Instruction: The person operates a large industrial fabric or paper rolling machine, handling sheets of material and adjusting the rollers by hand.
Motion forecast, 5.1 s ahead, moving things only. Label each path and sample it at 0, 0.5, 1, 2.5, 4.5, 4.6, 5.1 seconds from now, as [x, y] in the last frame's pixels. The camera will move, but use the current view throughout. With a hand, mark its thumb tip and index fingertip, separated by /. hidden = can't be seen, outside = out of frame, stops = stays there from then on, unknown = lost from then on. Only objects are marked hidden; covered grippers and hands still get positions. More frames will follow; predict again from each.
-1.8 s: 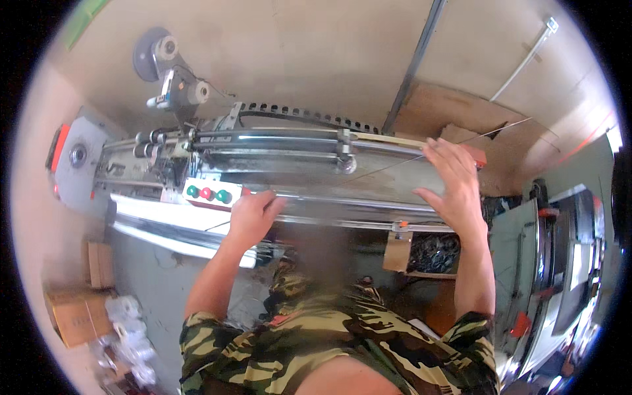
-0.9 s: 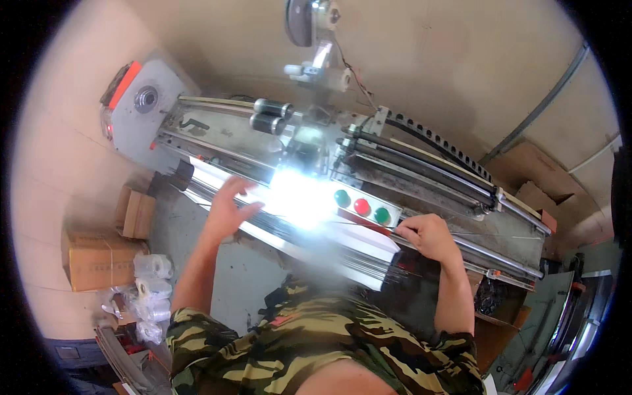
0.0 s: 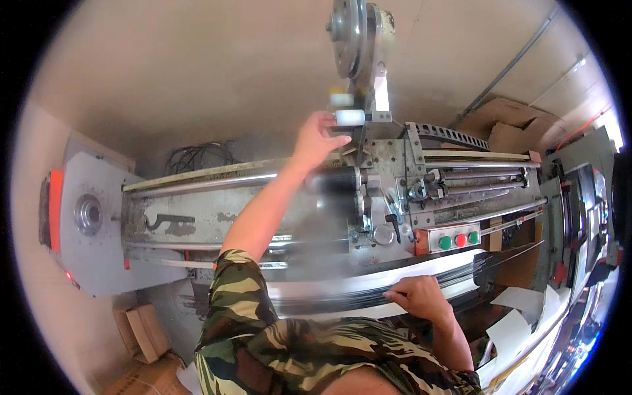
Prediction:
thin black rod: [410, 287] [392, 291] [393, 291] [427, 196] [450, 193] [452, 192] [462, 187]
left hand: [347, 140]/[332, 120] [342, 167]/[344, 164] [334, 118]/[335, 117] [345, 186]/[345, 187] [322, 181]/[322, 170] [324, 180]/[324, 169] [368, 197]/[364, 175]
right hand: [389, 295]/[394, 294] [368, 297]/[372, 296] [368, 295]/[372, 295] [375, 192]/[375, 190] [455, 210]/[459, 199] [422, 188]/[423, 173] [420, 183]/[419, 180]

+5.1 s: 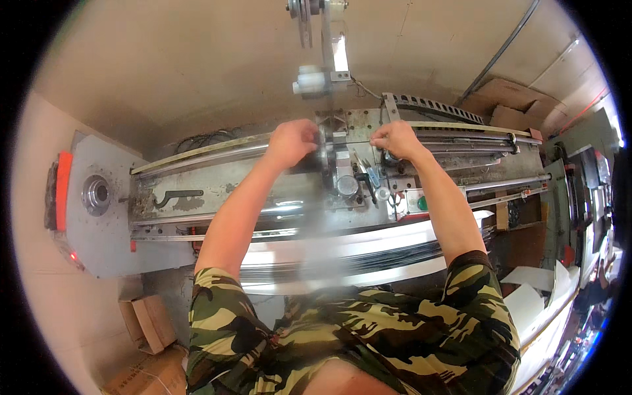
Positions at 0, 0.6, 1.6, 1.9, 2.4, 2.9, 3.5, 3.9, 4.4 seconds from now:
thin black rod: [415, 142] [357, 138] [308, 142] [303, 144] [302, 163] [316, 141] [324, 140] [321, 136] [315, 142]
sliding metal carriage with two black rollers: [351, 165] [351, 165] [315, 153] [307, 151] [322, 159] [311, 150] [316, 157] [311, 154] [311, 154]
left hand: [314, 150]/[310, 133] [283, 163]/[281, 146] [202, 160]/[205, 164] [186, 158]/[190, 160] [179, 165]/[181, 167] [263, 161]/[271, 140] [272, 160]/[276, 141] [278, 154]/[279, 140] [266, 163]/[269, 136]
right hand: [372, 141]/[375, 140] [340, 144]/[343, 136] [300, 198]/[288, 181] [294, 196]/[282, 184] [293, 203]/[286, 196] [286, 201]/[281, 183] [364, 225]/[369, 195] [295, 145]/[316, 129] [297, 149]/[316, 136]

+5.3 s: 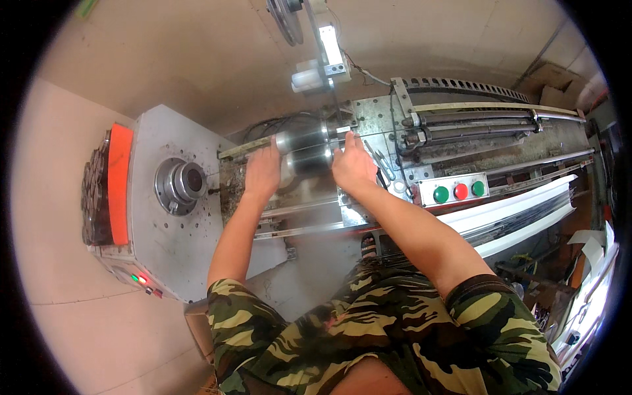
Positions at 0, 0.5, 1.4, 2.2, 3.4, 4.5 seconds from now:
sliding metal carriage with two black rollers: [353, 154] [354, 152] [357, 151] [367, 151] [373, 150] [386, 146]
left hand: [274, 160]/[271, 138] [276, 160]/[275, 139] [282, 159]/[283, 138] [287, 159]/[290, 136] [294, 163]/[300, 141] [275, 165]/[282, 148]
right hand: [336, 151]/[352, 134] [339, 149]/[354, 133] [344, 148]/[360, 133] [352, 146]/[367, 133] [360, 148]/[375, 135] [377, 144]/[386, 133]

